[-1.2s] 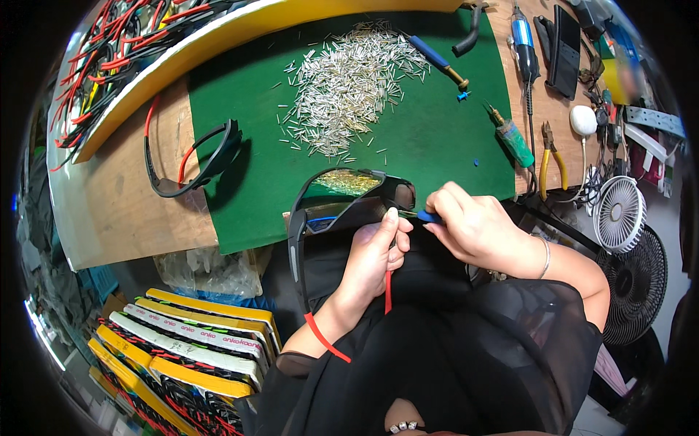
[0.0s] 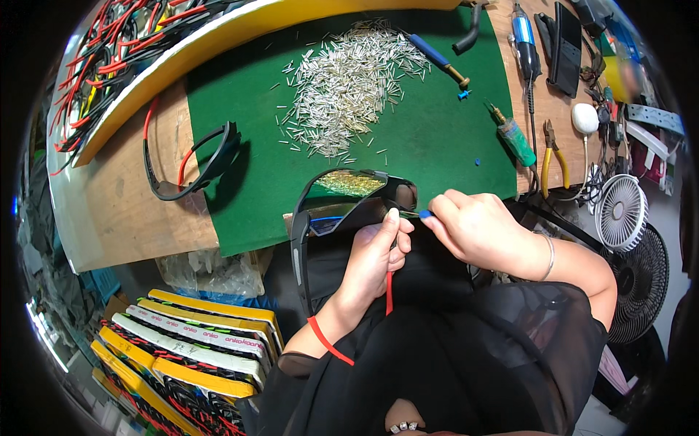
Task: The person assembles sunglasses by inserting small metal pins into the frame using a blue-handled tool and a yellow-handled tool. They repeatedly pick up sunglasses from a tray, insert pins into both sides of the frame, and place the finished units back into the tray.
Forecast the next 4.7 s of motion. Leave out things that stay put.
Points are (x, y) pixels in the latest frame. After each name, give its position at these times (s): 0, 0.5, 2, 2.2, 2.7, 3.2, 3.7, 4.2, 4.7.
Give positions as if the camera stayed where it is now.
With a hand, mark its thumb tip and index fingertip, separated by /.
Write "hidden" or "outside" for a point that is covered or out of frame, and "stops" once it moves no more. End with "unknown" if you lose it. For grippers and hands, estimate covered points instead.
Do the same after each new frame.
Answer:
black sunglasses with red temple tips: (349, 198) (350, 199) (309, 222) (287, 240) (281, 192) (342, 206) (353, 219) (361, 223) (333, 213)
blue-handled brass screwdriver: (426, 215) (430, 218) (443, 100) stops
yellow-handled pliers: (553, 154) (553, 154) (553, 154) (550, 147) (520, 225) (414, 248) (419, 253) stops
left hand: (389, 210)/(408, 227) (389, 209)/(408, 228) (366, 219)/(377, 221) (345, 204)/(364, 194) (348, 210)/(363, 213) (357, 216)/(368, 225) (348, 218)/(359, 216) (347, 220)/(354, 213) (366, 218)/(370, 223)
right hand: (432, 228)/(444, 212) (434, 228)/(442, 212) (497, 137)/(507, 116) (541, 159)/(555, 160) (506, 236)/(521, 198) (413, 263)/(410, 235) (410, 266)/(403, 238) (408, 266)/(402, 244) (419, 268)/(415, 246)

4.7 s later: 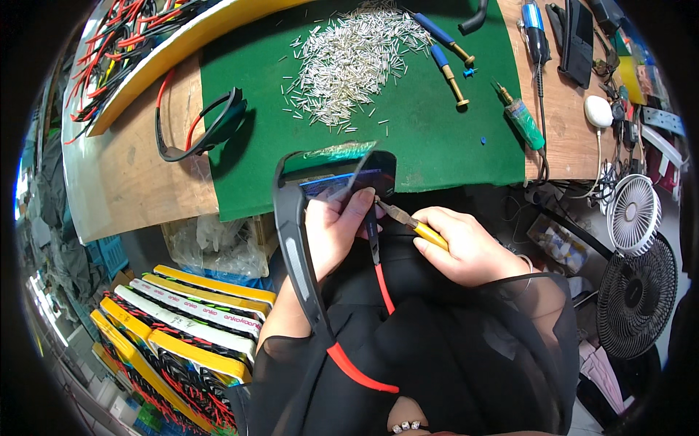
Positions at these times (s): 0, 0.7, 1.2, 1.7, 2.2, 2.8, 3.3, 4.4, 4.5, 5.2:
black sunglasses with red temple tips: (333, 183) (326, 195) (340, 205) (324, 132) (320, 131) (310, 174) (316, 179) (341, 228) (343, 228) (310, 229)
small metal pin: (378, 201) (379, 203) (380, 208) (380, 212) (379, 215) (380, 214) (379, 215) hidden hidden hidden
left hand: (365, 189)/(371, 197) (368, 193)/(373, 200) (368, 194)/(375, 201) (369, 195)/(373, 215) (367, 198)/(371, 219) (367, 200)/(374, 215) (366, 198)/(372, 212) (352, 196)/(362, 196) (353, 196)/(363, 195) (360, 194)/(370, 198)

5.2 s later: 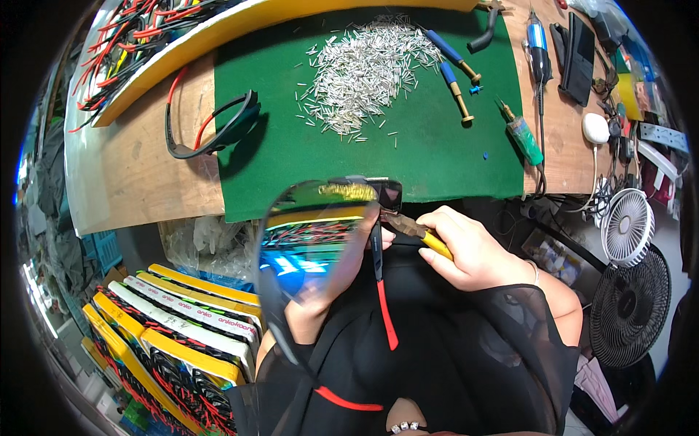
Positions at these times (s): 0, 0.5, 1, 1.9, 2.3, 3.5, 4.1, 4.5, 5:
black sunglasses with red temple tips: (317, 234) (326, 142) (354, 232) (329, 216) (329, 144) (359, 217) (358, 220) (362, 225) (326, 138)
left hand: (367, 202)/(375, 206) (372, 203)/(374, 225) (364, 205)/(373, 207) (368, 201)/(377, 202) (373, 200)/(381, 217) (360, 204)/(369, 201) (363, 199)/(375, 199) (356, 203)/(365, 202) (369, 199)/(377, 213)
right hand: (423, 254)/(420, 225) (433, 241)/(431, 215) (423, 261)/(418, 240) (424, 258)/(420, 234) (437, 244)/(432, 219) (423, 258)/(420, 235) (427, 254)/(424, 227) (423, 256)/(422, 241) (431, 241)/(430, 217)

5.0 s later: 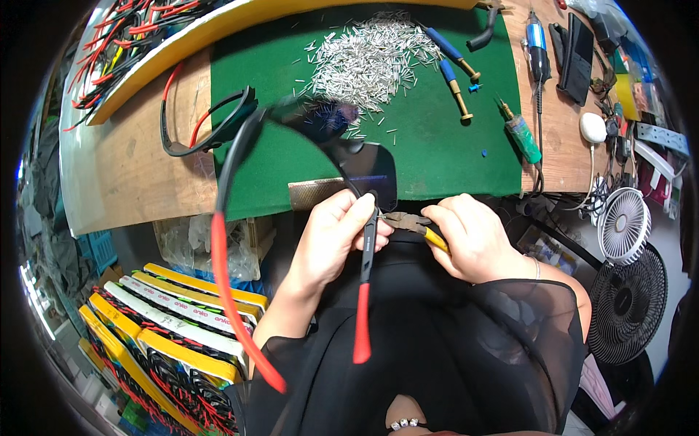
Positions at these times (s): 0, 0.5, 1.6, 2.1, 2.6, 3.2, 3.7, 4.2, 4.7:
black sunglasses with red temple tips: (328, 133) (342, 217) (328, 121) (349, 213) (279, 133) (362, 184) (410, 179) (406, 154) (369, 125)
yellow-handled pliers: (427, 232) (430, 233) (429, 231) (433, 233) (451, 229) (568, 163) stops
small metal pin: (382, 216) hidden (384, 218) (396, 215) (407, 212) hidden hidden hidden hidden
left hand: (369, 195)/(378, 209) (365, 196)/(374, 197) (370, 194)/(376, 212) (363, 194)/(375, 197) (324, 173)/(331, 189) (392, 193)/(400, 197) (398, 214)/(412, 215) (402, 212)/(416, 209) (397, 203)/(414, 208)
right hand: (430, 238)/(430, 214) (426, 252)/(423, 228) (435, 235)/(433, 213) (428, 250)/(423, 230) (457, 241)/(456, 218) (561, 169)/(580, 154) (425, 187)/(419, 176) (427, 176)/(422, 177) (414, 174)/(425, 179)

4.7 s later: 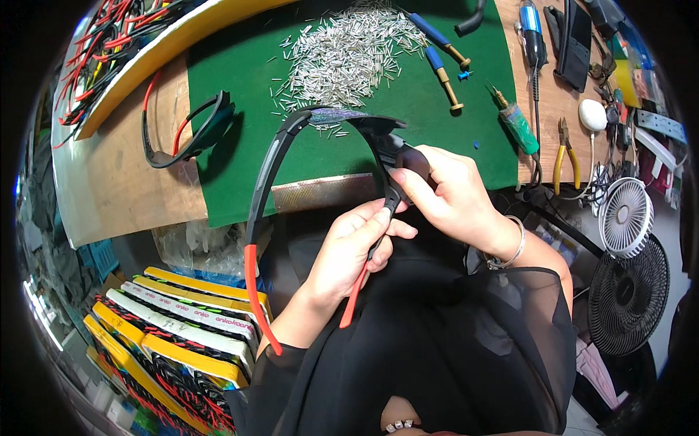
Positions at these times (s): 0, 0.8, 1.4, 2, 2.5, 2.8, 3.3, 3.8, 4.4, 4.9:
black sunglasses with red temple tips: (349, 122) (318, 188) (270, 205) (294, 200) (303, 184) (296, 166) (316, 169) (320, 170) (335, 154) (341, 164)
green-handled pointed tool: (517, 124) (508, 119) (430, 170) (423, 162) (426, 178) (428, 188) (431, 205) (429, 201) (401, 196) (395, 194)
small metal pin: (380, 134) (380, 134) (380, 134) (379, 138) (382, 127) (387, 124) (381, 185) (384, 189) (384, 190) hidden
left hand: (384, 204)/(403, 206) (374, 203)/(388, 216) (334, 199)/(353, 203) (339, 192)/(356, 200) (351, 190)/(370, 199) (354, 185)/(373, 197) (365, 177)/(384, 191) stops
right hand: (400, 173)/(412, 177) (500, 128)/(513, 98) (423, 181)/(412, 144) (419, 177)/(395, 141) (414, 168)/(397, 130) (424, 164)/(406, 130) (431, 214)/(400, 188) (425, 206)/(405, 190) (422, 204)/(409, 190) (416, 204)/(404, 187)

